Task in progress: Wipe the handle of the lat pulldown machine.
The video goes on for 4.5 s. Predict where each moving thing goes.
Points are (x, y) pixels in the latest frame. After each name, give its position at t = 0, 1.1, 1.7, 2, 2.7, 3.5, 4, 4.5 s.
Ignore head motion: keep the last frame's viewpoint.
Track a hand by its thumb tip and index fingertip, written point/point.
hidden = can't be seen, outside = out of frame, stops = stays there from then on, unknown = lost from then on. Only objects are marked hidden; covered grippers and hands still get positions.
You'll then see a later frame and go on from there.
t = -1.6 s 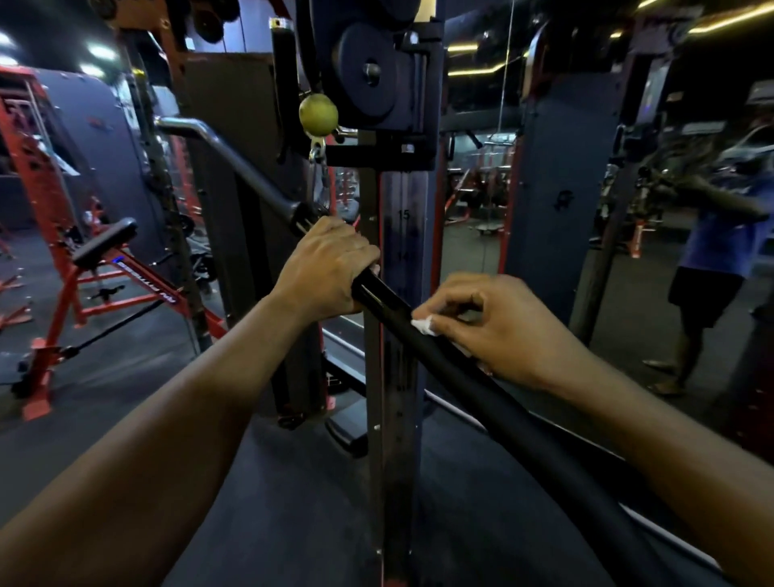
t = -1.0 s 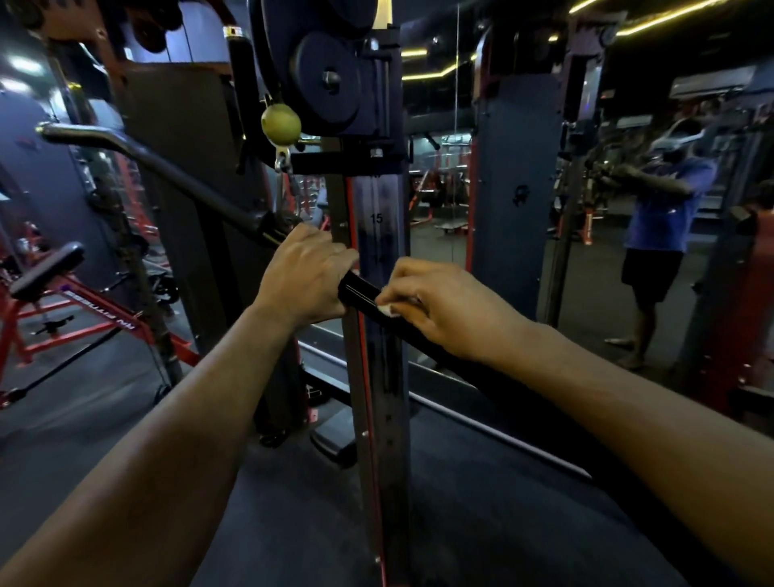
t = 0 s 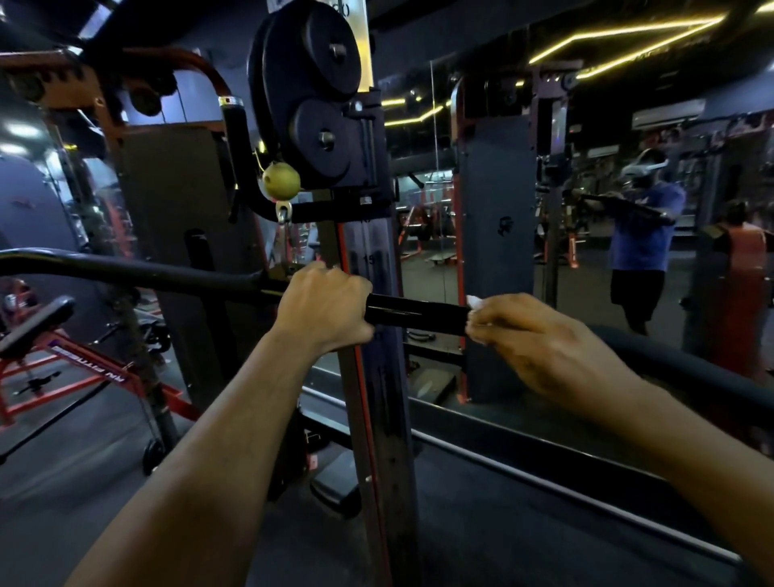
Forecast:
black lat pulldown bar: (271, 288) (283, 296) (278, 295) (275, 295) (270, 282) (280, 276) (291, 286) (314, 300)
crumpled white wipe: (474, 304) (472, 282) (541, 290) (521, 279) (470, 362) (426, 408) (408, 424) (394, 418)
left hand: (366, 312)/(356, 308) (374, 304)/(361, 304) (369, 308)/(353, 305) (367, 305)/(350, 304) (342, 327)/(336, 324) (342, 320)/(324, 321) (317, 350)/(319, 324) (374, 495)/(377, 477)
right hand: (495, 352)/(469, 329) (483, 318)/(468, 299) (563, 317)/(538, 299) (530, 296)/(507, 282) (472, 364)/(462, 357) (427, 413)/(421, 403) (404, 425)/(403, 424) (393, 424)/(389, 414)

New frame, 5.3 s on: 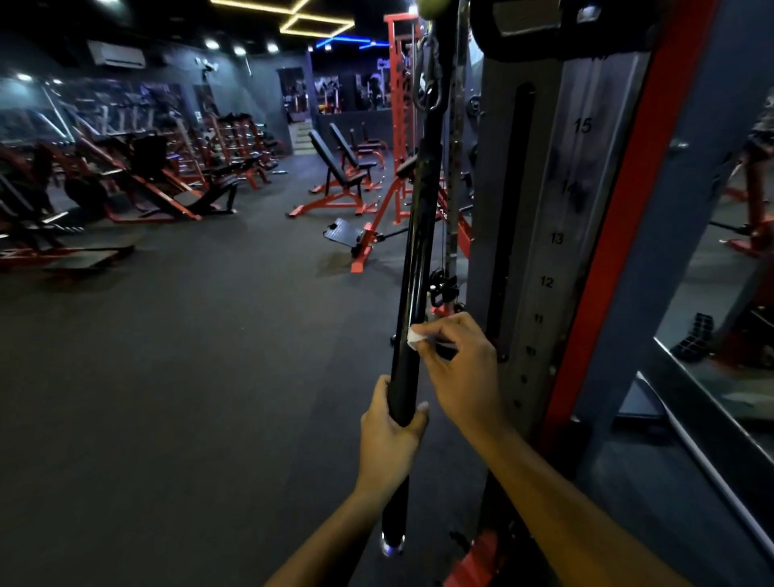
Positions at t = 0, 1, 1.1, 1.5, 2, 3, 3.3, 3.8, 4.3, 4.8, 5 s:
black lat pulldown bar: (429, 151) (422, 147) (419, 151) (421, 140) (420, 141) (416, 168) (415, 186) (412, 210) (411, 230) (423, 221) (431, 223)
crumpled white wipe: (417, 338) (389, 332) (390, 335) (407, 217) (391, 312) (393, 361) (370, 398) (364, 411) (378, 392) (409, 397) (426, 426)
left hand: (426, 400)/(413, 397) (391, 422)/(387, 407) (392, 424)/(388, 412) (392, 426)/(389, 419) (382, 427)/(368, 424) (382, 498)/(371, 502) (381, 503)/(376, 500) (377, 509)/(370, 505) (389, 510)/(385, 509) (424, 516)/(409, 520) (448, 533)/(445, 512)
right hand: (419, 341)/(416, 332) (390, 330)/(388, 322) (393, 332)/(388, 323) (406, 213)/(403, 205) (394, 316)/(389, 308) (396, 366)/(392, 354) (377, 407)/(374, 389) (369, 411)/(367, 394) (384, 405)/(387, 391) (416, 400)/(420, 392) (428, 431)/(435, 421)

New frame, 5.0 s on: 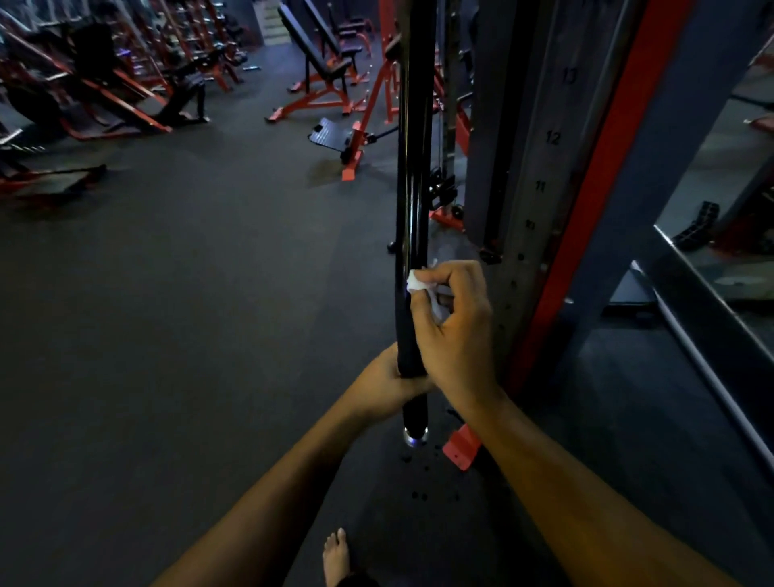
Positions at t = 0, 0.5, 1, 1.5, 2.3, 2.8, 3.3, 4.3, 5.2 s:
black lat pulldown bar: (418, 48) outside outside outside outside outside outside outside outside
crumpled white wipe: (418, 283) (405, 277) (470, 265) (621, 260) outside outside outside outside hidden
left hand: (442, 382)/(440, 366) (376, 206)/(419, 166) (442, 188)/(456, 182) (544, 218)/(536, 204) (693, 166)/(687, 148) (772, 66)/(753, 55) outside outside outside
right hand: (421, 288)/(428, 277) (399, 276)/(407, 265) (466, 269)/(472, 264) (616, 263)/(615, 260) outside outside outside outside outside

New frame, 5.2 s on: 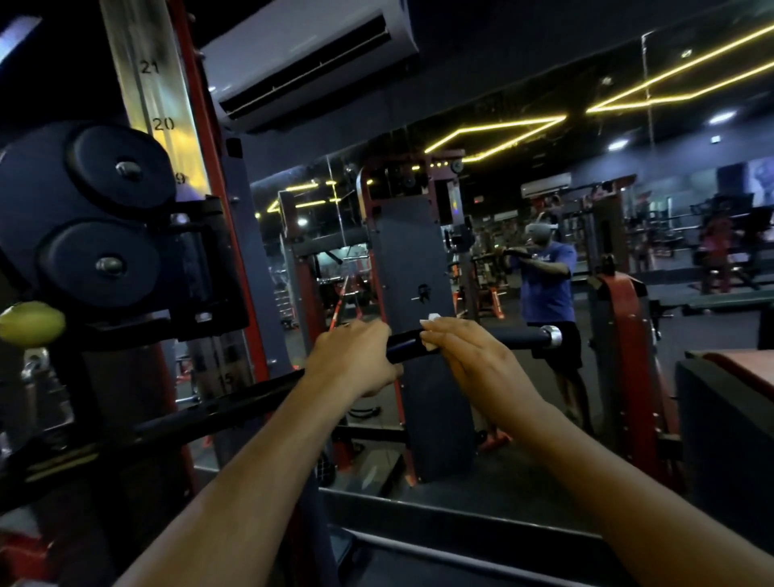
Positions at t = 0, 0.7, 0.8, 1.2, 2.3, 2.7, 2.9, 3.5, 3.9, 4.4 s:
black lat pulldown bar: (60, 466) (120, 443) (119, 440) (109, 449) (132, 439) (108, 439) (114, 440) (134, 439) (136, 449) (166, 444)
crumpled white wipe: (431, 329) (447, 311) (452, 306) (537, 319) (469, 330) (502, 341) (440, 345) (546, 364) (533, 391) (636, 399)
left hand: (402, 362)/(389, 340) (402, 352)/(397, 338) (403, 351)/(395, 337) (400, 358)/(394, 348) (398, 362)/(386, 360) (381, 384)/(372, 380) (374, 393)/(368, 387) (377, 387)/(365, 388) (385, 388)/(368, 388) (395, 388)/(378, 389)
right hand: (445, 356)/(427, 335) (460, 340)/(446, 319) (468, 343)/(451, 317) (545, 340)/(532, 320) (469, 331)/(456, 328) (496, 341)/(489, 340) (445, 348)/(443, 346) (554, 380)/(547, 369) (559, 416)/(550, 399) (645, 413)/(650, 397)

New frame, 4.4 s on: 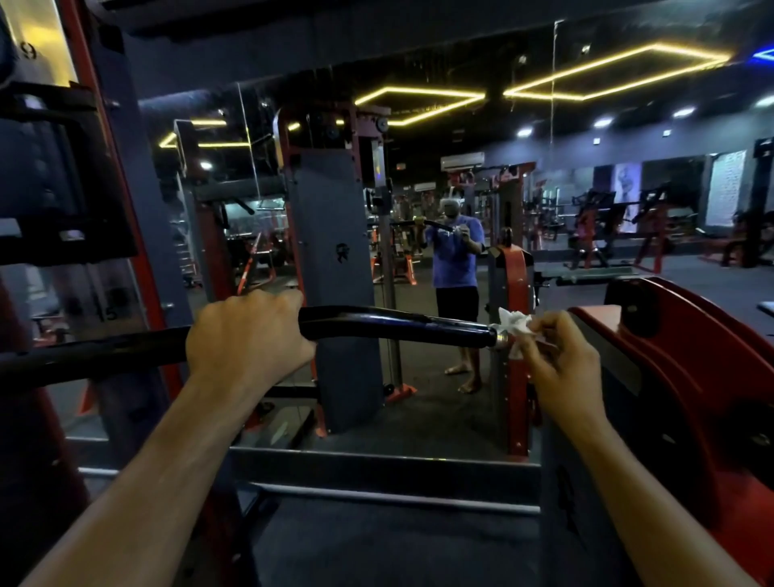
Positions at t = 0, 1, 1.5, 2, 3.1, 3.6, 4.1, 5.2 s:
black lat pulldown bar: (24, 369) (20, 374) (13, 378) (29, 376) outside outside outside outside
crumpled white wipe: (516, 327) hidden hidden (472, 367) (465, 320) (448, 296) (378, 304) (333, 270)
left hand: (310, 317)/(292, 318) (299, 343)/(287, 338) (310, 342)/(294, 340) (312, 337)/(299, 339) (276, 327)/(268, 290) (221, 315)/(212, 298) (247, 319)/(239, 295) (209, 305)/(194, 295)
right hand: (521, 337)/(526, 324) (446, 369)/(429, 336) (487, 369)/(473, 340) (498, 334)/(479, 339) (468, 316)/(466, 307) (454, 291)/(452, 293) (387, 302)/(387, 302) (344, 265)/(344, 265)

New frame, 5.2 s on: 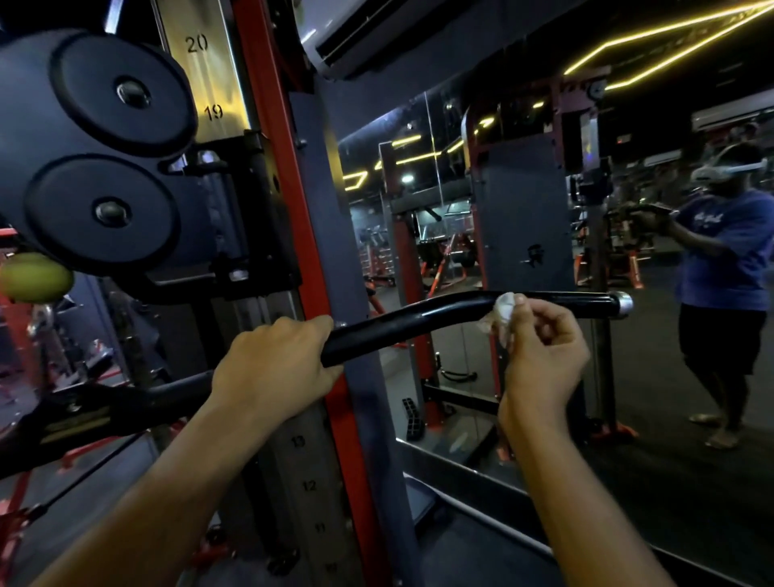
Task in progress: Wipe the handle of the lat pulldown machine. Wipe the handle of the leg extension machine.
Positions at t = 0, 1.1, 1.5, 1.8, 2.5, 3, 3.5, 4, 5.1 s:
black lat pulldown bar: (79, 418) (86, 424) (82, 432) (81, 432) (129, 417) (129, 417) hidden hidden hidden
crumpled white wipe: (502, 310) (461, 312) (406, 359) (434, 411) outside hidden hidden hidden hidden
left hand: (345, 352)/(330, 340) (352, 363)/(340, 351) (340, 402)/(331, 330) (356, 409)/(351, 327) (496, 512)/(499, 407) unknown
right hand: (518, 304)/(519, 303) (464, 343)/(453, 322) (425, 410)/(406, 380) (453, 430)/(439, 410) outside/(610, 586) unknown

